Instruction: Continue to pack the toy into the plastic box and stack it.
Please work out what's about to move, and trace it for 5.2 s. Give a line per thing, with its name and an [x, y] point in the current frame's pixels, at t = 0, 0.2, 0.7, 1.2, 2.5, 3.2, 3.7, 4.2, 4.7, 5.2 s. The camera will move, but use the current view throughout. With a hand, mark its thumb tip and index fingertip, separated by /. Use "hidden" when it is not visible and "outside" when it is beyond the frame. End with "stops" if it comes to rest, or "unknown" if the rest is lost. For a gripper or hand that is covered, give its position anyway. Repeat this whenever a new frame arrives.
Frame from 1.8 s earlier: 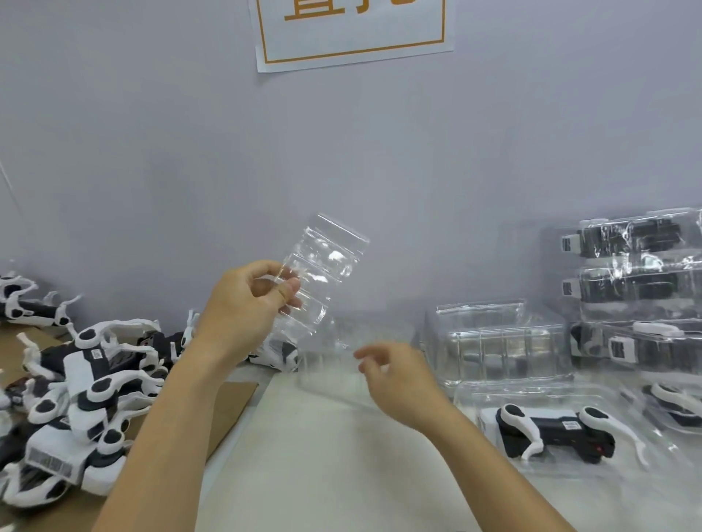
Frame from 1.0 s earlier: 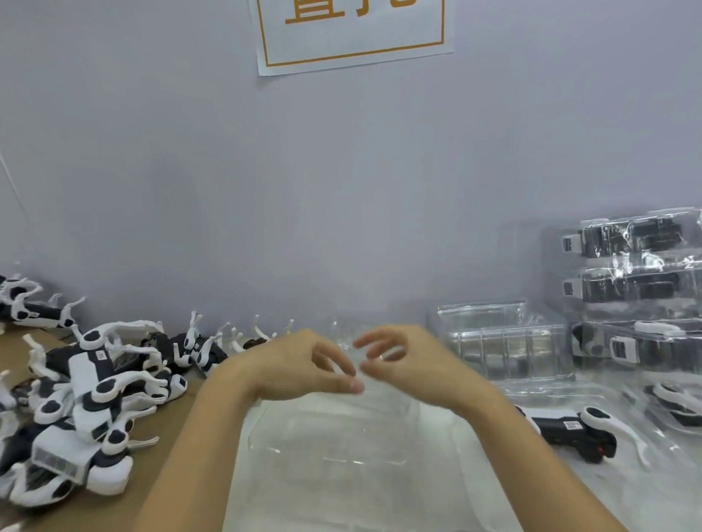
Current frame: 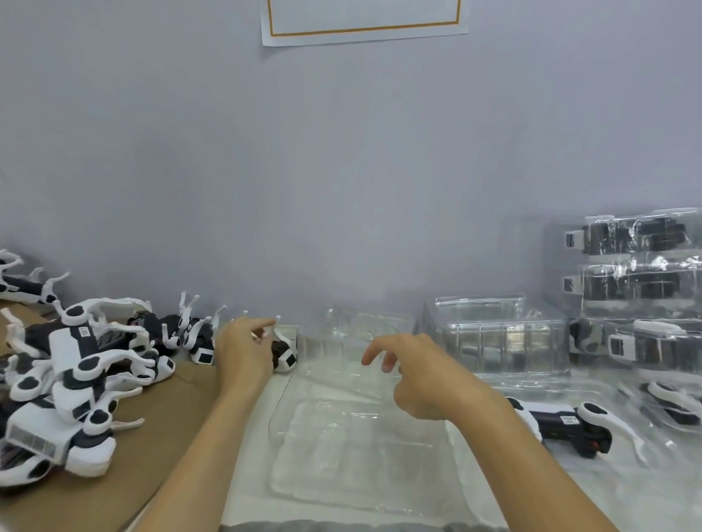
clear plastic blister tray: [362, 450] [362, 450] [362, 450] [362, 450] [362, 436] [364, 435] [363, 435] [363, 435] [365, 436] [363, 441]
black and white robot dog toy: [278, 351] [264, 342] [367, 243] [452, 249] [356, 376] [363, 383] [356, 396] [357, 399] [356, 398] [327, 402]
left hand: [266, 333]/[273, 320] [237, 322]/[243, 315] [280, 238]/[284, 230] [345, 252]/[351, 258] [333, 353]/[347, 367] [327, 359]/[333, 366] [328, 378]/[332, 369] [325, 384]/[334, 369] [319, 386]/[332, 368] [314, 390]/[332, 372]
right hand: [409, 384]/[359, 361] [409, 383]/[359, 359] [357, 317]/[386, 251] [410, 269]/[430, 275] [347, 388]/[344, 361] [351, 391]/[342, 376] [346, 398]/[343, 395] [348, 400]/[353, 400] [340, 382]/[327, 373] [304, 405]/[317, 387]

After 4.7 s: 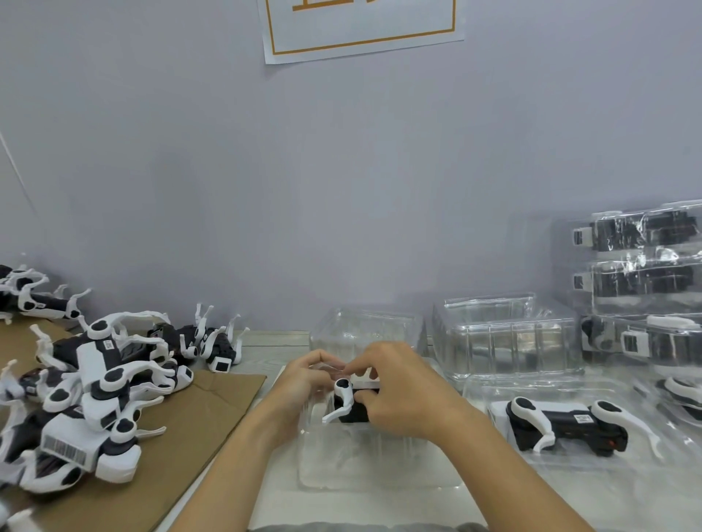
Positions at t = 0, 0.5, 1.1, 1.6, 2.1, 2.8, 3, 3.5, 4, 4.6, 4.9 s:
black and white robot dog toy: [362, 400] [356, 401] [377, 402] [388, 408] [391, 411] [382, 411] [379, 408] [360, 410] [356, 410] [369, 406] [364, 406]
left hand: [332, 391]/[345, 373] [328, 394]/[344, 377] [333, 387]/[346, 373] [441, 399]/[430, 375] [439, 416]/[420, 391] [415, 392]/[410, 381] [388, 362]/[383, 366] [348, 372]/[349, 392] [351, 368]/[354, 390] [364, 362]/[359, 376] [361, 360]/[358, 378]
right hand: [353, 386]/[339, 378] [318, 410]/[330, 392] [391, 355]/[380, 352] [423, 376]/[415, 357] [420, 378]/[413, 358] [424, 373]/[412, 357] [420, 372]/[409, 357] [350, 386]/[343, 381] [368, 396]/[344, 377] [377, 399]/[369, 382] [375, 392]/[365, 381]

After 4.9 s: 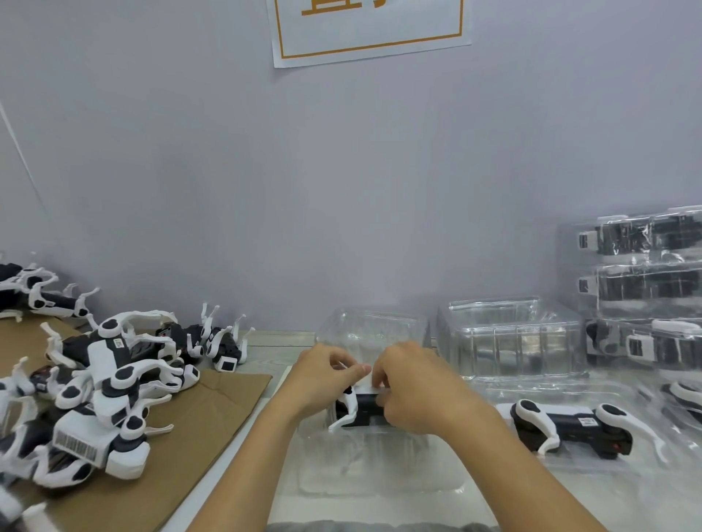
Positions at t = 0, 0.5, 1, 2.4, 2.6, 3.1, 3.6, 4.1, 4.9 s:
clear plastic blister tray: [382, 442] [375, 445] [381, 443] [376, 317] [362, 299] [368, 286] [372, 267] [329, 238] [324, 235]
black and white robot dog toy: [369, 407] [375, 408] [381, 409] [376, 312] [373, 282] [374, 269] [364, 254] [326, 238] [338, 240]
left hand: [366, 361]/[363, 379] [337, 327]/[359, 366] [370, 361]/[368, 370] [397, 366]/[380, 293] [388, 351]/[372, 278] [384, 342]/[369, 270] [392, 317]/[358, 251] [321, 229]/[327, 233] [293, 226]/[334, 238]
right hand: [380, 392]/[371, 382] [323, 403]/[333, 397] [383, 359]/[384, 378] [409, 296]/[420, 261] [405, 292]/[419, 258] [413, 283]/[434, 245] [458, 266]/[447, 235] [433, 276]/[426, 254] [358, 298]/[362, 273]

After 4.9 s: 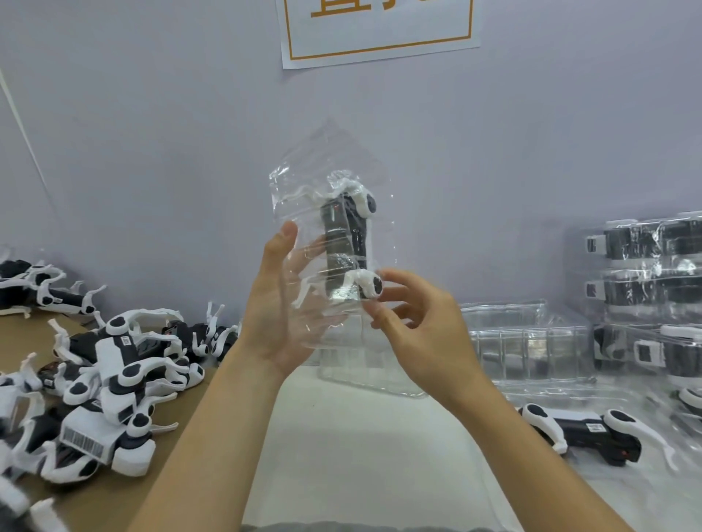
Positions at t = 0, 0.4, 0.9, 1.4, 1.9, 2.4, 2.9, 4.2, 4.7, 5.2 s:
clear plastic blister tray: [332, 236] [329, 247] [342, 252] [338, 249] [340, 253] [392, 289] [379, 288] hidden hidden [611, 380]
black and white robot dog toy: [346, 241] [338, 250] [349, 255] [347, 255] [346, 259] [402, 283] [385, 286] hidden hidden [608, 364]
left hand: [302, 226]/[341, 239] [305, 231]/[337, 250] [322, 235]/[355, 258] [319, 232]/[354, 257] [319, 235]/[351, 259] [368, 259]/[386, 275] [350, 259]/[366, 280] unknown
right hand: [365, 300]/[369, 275] [369, 305]/[359, 275] [373, 302]/[364, 289] [367, 299]/[359, 290] [366, 308]/[358, 296] [421, 269]/[431, 258] [405, 269]/[403, 260] [406, 229]/[378, 210] [394, 224]/[364, 207] [455, 263]/[432, 253]

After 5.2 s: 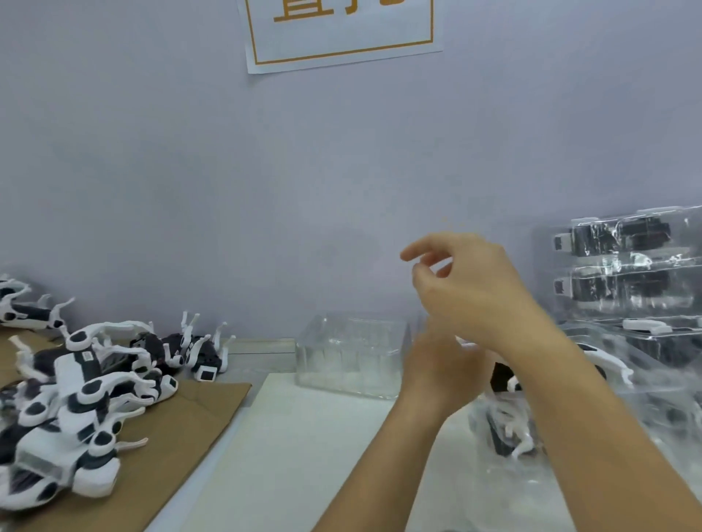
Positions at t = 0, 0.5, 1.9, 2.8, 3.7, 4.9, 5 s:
nested clear plastic trays: [353, 355] [356, 357] [343, 291] [391, 318] [491, 263] [484, 293] [484, 293]
clear plastic blister tray: hidden hidden hidden [248, 286] [273, 389] [284, 393] [283, 397]
left hand: [475, 337]/[486, 344] [351, 360]/[356, 327] [334, 248]/[332, 263] [239, 259]/[238, 262] [458, 316]/[422, 269] [250, 361]/[241, 341] [255, 367]/[252, 343]
right hand: [418, 265]/[396, 256] [429, 336]/[423, 317] [357, 284]/[350, 291] [423, 288]/[409, 289] [506, 290]/[523, 305] [320, 389]/[306, 356] [315, 383]/[307, 349]

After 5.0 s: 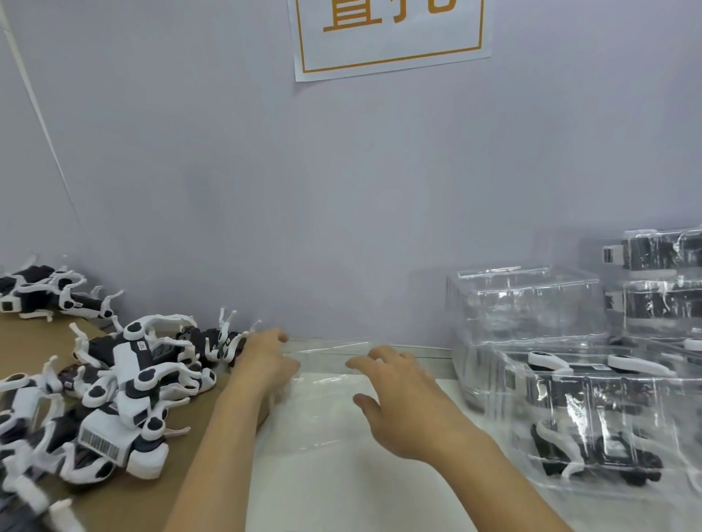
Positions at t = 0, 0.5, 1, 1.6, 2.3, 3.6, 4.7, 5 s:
clear plastic blister tray: [318, 397] [389, 453] [398, 448] [398, 448] [398, 448] [400, 462] [406, 462] [406, 461]
black and white robot dog toy: [237, 348] [237, 348] [249, 353] [293, 321] [360, 324] [373, 398] [386, 411] [386, 410]
left hand: [291, 365]/[288, 342] [361, 374]/[341, 324] [282, 349]/[271, 324] [253, 310]/[269, 302] [297, 307]/[321, 294] [363, 371]/[381, 378] [373, 394]/[383, 380] [367, 398]/[379, 374]
right hand: [354, 385]/[345, 350] [344, 401]/[350, 364] [349, 402]/[361, 349] [348, 403]/[356, 361] [410, 345]/[390, 304] [369, 413]/[368, 392] [382, 423]/[373, 394] [382, 423]/[372, 392]

